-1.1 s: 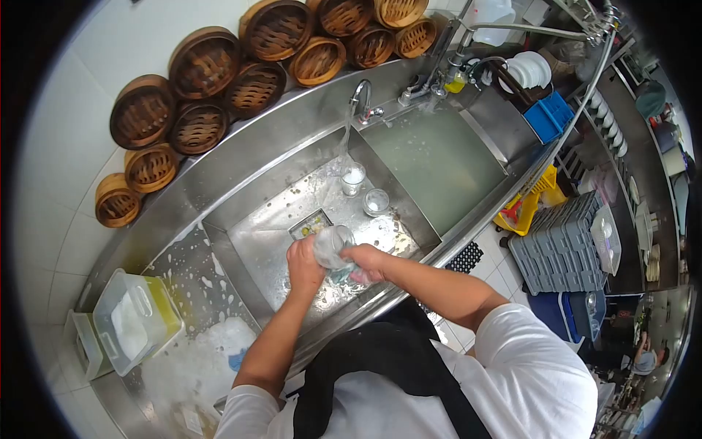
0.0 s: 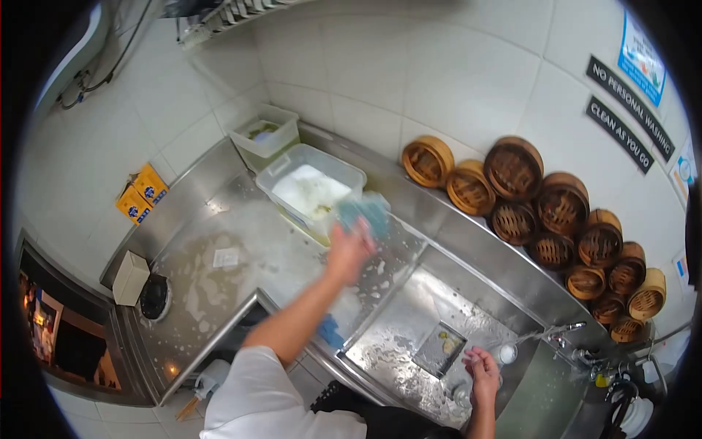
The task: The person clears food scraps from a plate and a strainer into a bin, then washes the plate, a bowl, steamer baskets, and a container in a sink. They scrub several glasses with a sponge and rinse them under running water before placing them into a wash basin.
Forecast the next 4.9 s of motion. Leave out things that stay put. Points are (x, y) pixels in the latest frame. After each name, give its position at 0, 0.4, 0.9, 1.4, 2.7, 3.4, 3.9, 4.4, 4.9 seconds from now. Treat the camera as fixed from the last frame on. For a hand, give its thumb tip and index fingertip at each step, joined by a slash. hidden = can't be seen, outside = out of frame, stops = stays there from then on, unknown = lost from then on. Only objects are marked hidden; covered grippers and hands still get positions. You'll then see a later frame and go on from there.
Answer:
blue-green sponge: (363, 214) (269, 123) hidden hidden hidden hidden hidden hidden hidden
clear drinking glass: (464, 393) (464, 393) (464, 393) (464, 393) (464, 393) hidden hidden (468, 388) (467, 369)
clear drinking glass: (505, 354) (505, 354) (505, 354) (505, 354) (502, 335) hidden hidden (534, 421) (529, 402)
left hand: (365, 221)/(358, 224) (270, 128)/(262, 133) (392, 297)/(400, 288) (529, 337)/(526, 337) (498, 334)/(501, 331) (514, 395)/(513, 372) (470, 412)/(478, 387) (473, 403)/(472, 377) (471, 374)/(477, 362)
right hand: (473, 359)/(475, 349) (443, 382)/(442, 378) outside/(519, 432) (547, 376)/(546, 371) (516, 395)/(516, 391) (535, 410)/(552, 398) (524, 421)/(534, 399) (527, 427)/(533, 411) (522, 416)/(534, 399)

